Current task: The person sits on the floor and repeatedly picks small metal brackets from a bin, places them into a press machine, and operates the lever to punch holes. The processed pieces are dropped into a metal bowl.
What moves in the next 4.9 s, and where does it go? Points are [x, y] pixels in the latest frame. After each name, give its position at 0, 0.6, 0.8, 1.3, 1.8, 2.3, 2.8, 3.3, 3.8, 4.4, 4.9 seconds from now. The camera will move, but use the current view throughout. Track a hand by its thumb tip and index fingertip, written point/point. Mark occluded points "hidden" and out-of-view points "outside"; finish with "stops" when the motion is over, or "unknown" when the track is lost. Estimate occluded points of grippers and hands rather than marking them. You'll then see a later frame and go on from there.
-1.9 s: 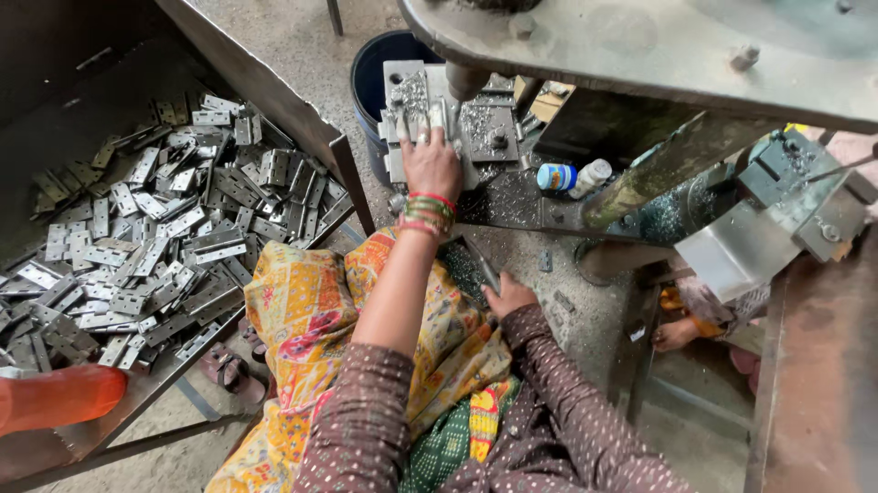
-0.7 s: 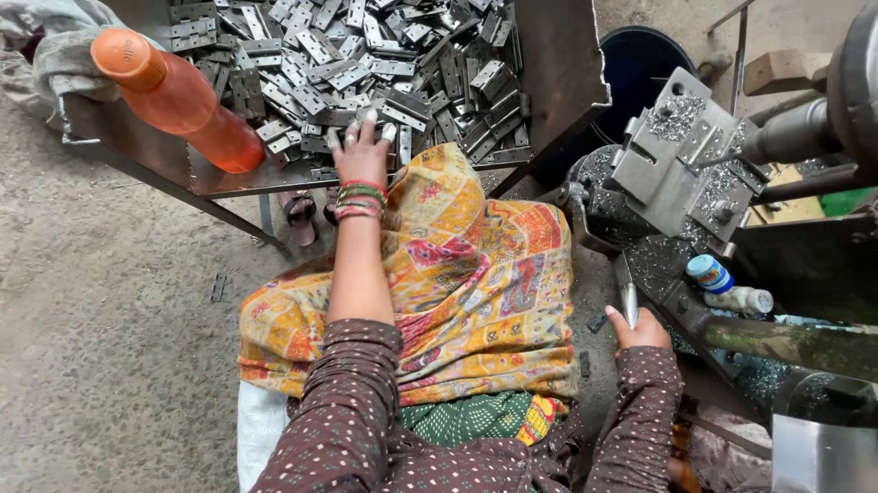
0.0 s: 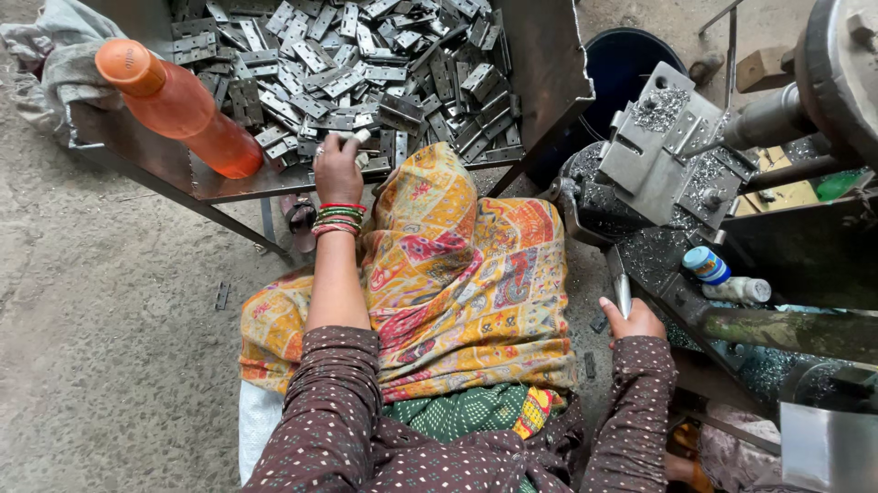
steel press lever handle: [623, 289] [621, 294] [616, 293] [595, 290] [590, 286] [595, 282] [600, 282] [580, 288] [574, 293] stops
small steel hinge: [339, 138] [391, 98] [390, 92] [632, 158] [652, 152] [646, 174] [652, 159] [662, 148] [661, 148] [668, 142] [672, 132]
left hand: [350, 154]/[359, 141] [399, 117]/[407, 108] [394, 105]/[404, 92] [631, 187]/[645, 174] [614, 163]/[645, 146] [614, 224]/[621, 203] [629, 192]/[625, 187] [628, 188]/[626, 183] [629, 188]/[625, 183] [628, 185]/[622, 185] [638, 161]/[630, 165]
right hand: [603, 301]/[620, 319] [602, 303]/[617, 321] [598, 304]/[613, 322] [580, 303]/[603, 313] [572, 300]/[595, 315] [573, 298]/[598, 309] [580, 295]/[606, 308] [563, 300]/[583, 312] [559, 303]/[573, 309] stops

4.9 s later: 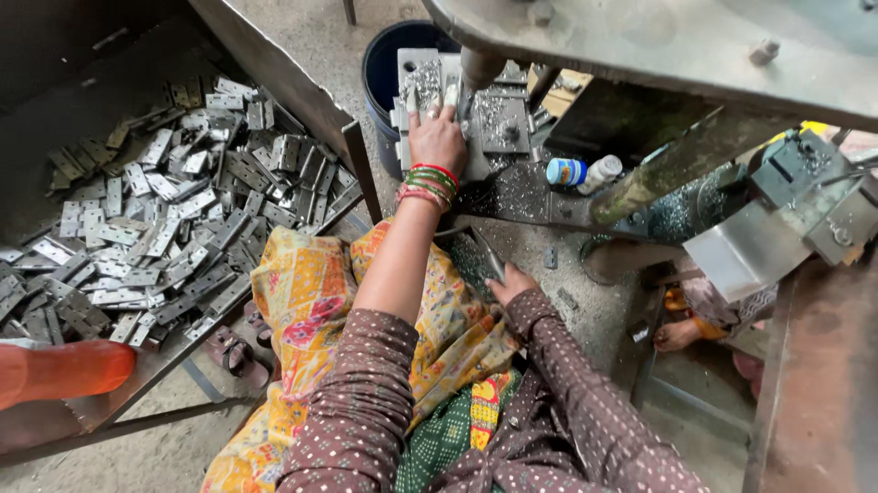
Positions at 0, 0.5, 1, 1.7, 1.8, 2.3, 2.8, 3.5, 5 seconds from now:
steel press lever handle: [492, 260] [496, 240] [496, 241] [500, 245] [495, 264] [497, 260] [500, 243] [499, 245] [530, 231]
small steel hinge: hidden [464, 165] [443, 140] [462, 117] [461, 116] [460, 108] [460, 118] [461, 109] hidden
left hand: [452, 129]/[452, 135] [466, 184]/[468, 160] [445, 165]/[436, 143] [459, 145]/[457, 143] [458, 147]/[457, 146] [469, 146]/[462, 148] [470, 171]/[464, 148] [458, 144]/[457, 148] [427, 210]/[424, 192]
right hand: [489, 279]/[504, 276] [488, 260]/[514, 257] [487, 260]/[513, 259] [493, 267]/[515, 267] [489, 278]/[505, 275] [490, 271]/[510, 275] [491, 266]/[515, 260] [493, 272]/[517, 269] unknown

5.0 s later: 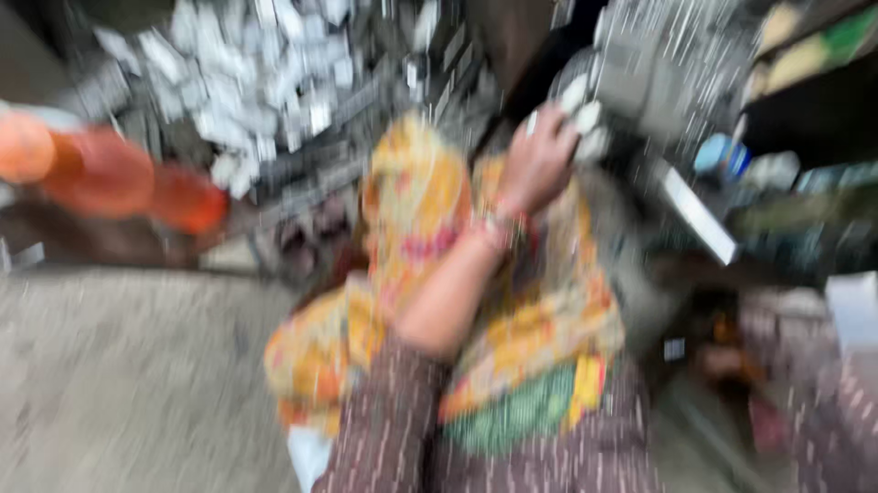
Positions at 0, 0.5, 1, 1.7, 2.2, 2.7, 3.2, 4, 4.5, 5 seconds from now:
steel press lever handle: [697, 215] [697, 215] [697, 215] [669, 204] [629, 208] [625, 199] [593, 229] [606, 214] [617, 211] [621, 208]
small steel hinge: hidden hidden hidden [368, 59] [666, 34] [663, 29] [666, 27] [668, 18] hidden hidden
left hand: [568, 152]/[575, 131] [543, 133]/[550, 102] [379, 105]/[362, 84] [393, 83]/[379, 58] [633, 129]/[630, 105] [634, 96]/[627, 90] [633, 96]/[629, 84] [635, 79]/[626, 85] [627, 118]/[620, 121] [662, 99]/[661, 92]

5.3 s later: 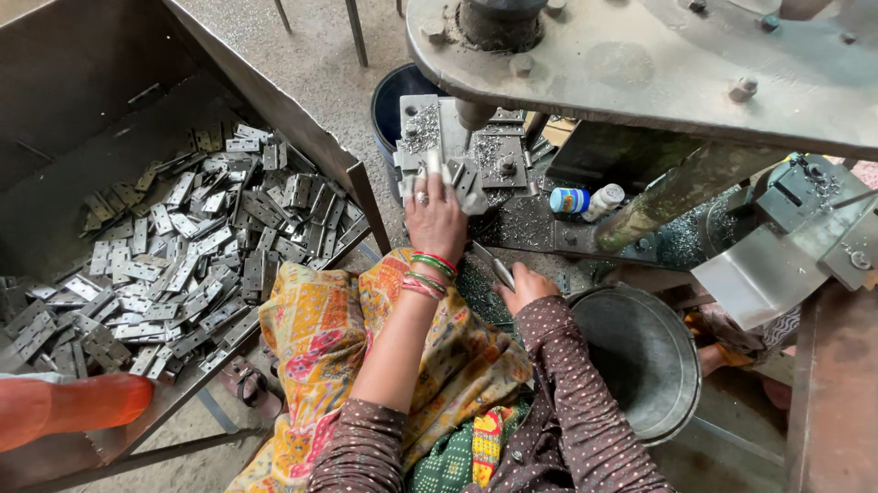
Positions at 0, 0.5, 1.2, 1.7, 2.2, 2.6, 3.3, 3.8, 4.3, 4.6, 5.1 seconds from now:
steel press lever handle: [499, 270] [499, 278] [498, 290] [499, 294] [500, 292] [517, 278] [540, 267] [527, 272] [519, 274] [516, 276] [503, 277]
small steel hinge: [462, 177] [462, 154] [462, 146] [459, 139] [459, 133] hidden hidden hidden hidden hidden hidden
small steel hinge: hidden hidden hidden hidden hidden hidden [183, 299] [174, 276] [175, 270] [242, 198] [439, 155]
left hand: [456, 208]/[450, 190] [462, 189]/[459, 185] [464, 189]/[461, 187] [464, 175]/[461, 177] [462, 169]/[459, 170] [400, 210]/[399, 194] [221, 280]/[231, 279] [201, 270]/[196, 267] [203, 267]/[189, 252] [259, 198]/[243, 188] [447, 194]/[442, 177]
right hand: [496, 287]/[517, 278] [494, 298]/[514, 287] [492, 306]/[509, 298] [493, 304]/[511, 294] [494, 304]/[511, 299] [504, 296]/[528, 290] [532, 289]/[554, 290] [518, 292]/[541, 294] [511, 294]/[536, 296] [507, 296]/[533, 290] [496, 298]/[522, 290]

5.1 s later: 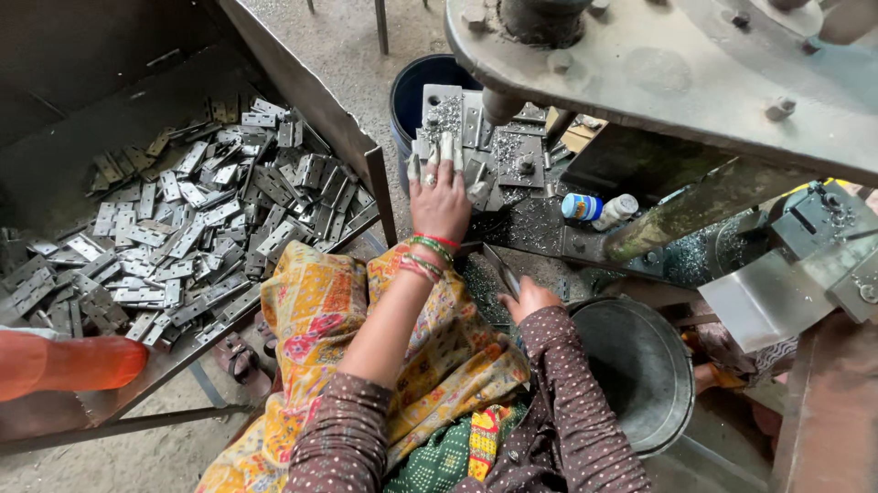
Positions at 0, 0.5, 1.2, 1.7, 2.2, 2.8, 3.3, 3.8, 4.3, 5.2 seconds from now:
small steel hinge: [457, 148] [479, 143] [478, 128] [470, 135] [469, 148] hidden hidden hidden hidden hidden
small steel hinge: hidden hidden hidden hidden hidden [463, 150] [481, 173] [479, 159] [479, 156] [479, 136]
left hand: [461, 187]/[457, 171] [478, 187]/[477, 185] [479, 169]/[477, 170] [466, 174]/[463, 176] [470, 192]/[467, 193] [469, 176]/[467, 168] [474, 202]/[469, 200] [480, 186]/[473, 181] [477, 187]/[473, 185] [479, 167]/[475, 172]
right hand: [498, 297]/[525, 292] [500, 294]/[529, 287] [502, 300]/[525, 298] [491, 305]/[509, 302] [493, 301]/[514, 296] [491, 295]/[514, 291] [493, 295]/[518, 288] [495, 309]/[512, 307] [495, 307]/[513, 304] [499, 303]/[517, 301]

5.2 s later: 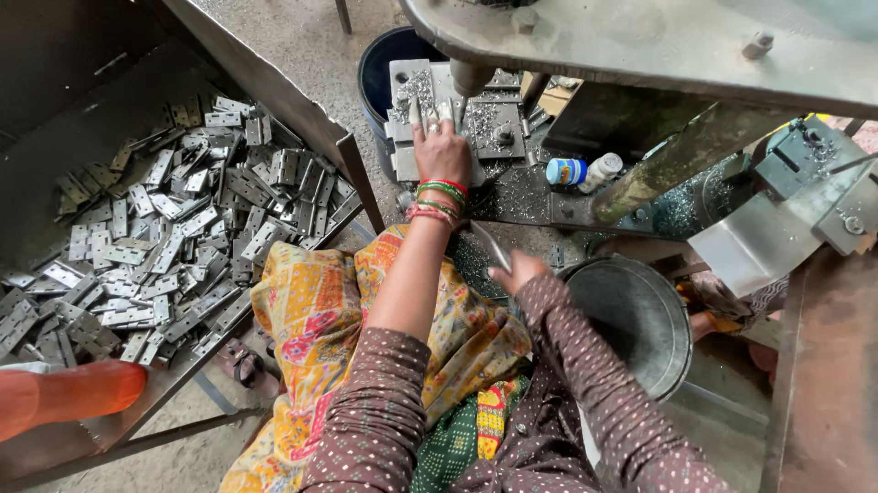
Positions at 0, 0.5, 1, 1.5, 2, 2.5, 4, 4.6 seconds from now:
steel press lever handle: [494, 248] [497, 249] [509, 246] [533, 239] [526, 240] [508, 250] [503, 246] [498, 258]
small steel hinge: hidden hidden hidden hidden [188, 271] [399, 127] [448, 104] [448, 87]
left hand: [457, 141]/[454, 147] [454, 142]/[452, 145] [374, 172]/[368, 162] [208, 282]/[206, 277] [209, 276]/[200, 259] [397, 154]/[405, 129] [456, 144]/[456, 149] [451, 137]/[451, 140]
right hand: [494, 276]/[511, 273] [491, 276]/[512, 272] [504, 269]/[527, 264] [524, 262]/[546, 262] [518, 262]/[543, 263] [500, 267]/[524, 259] [497, 272]/[522, 266] [493, 277]/[515, 266]

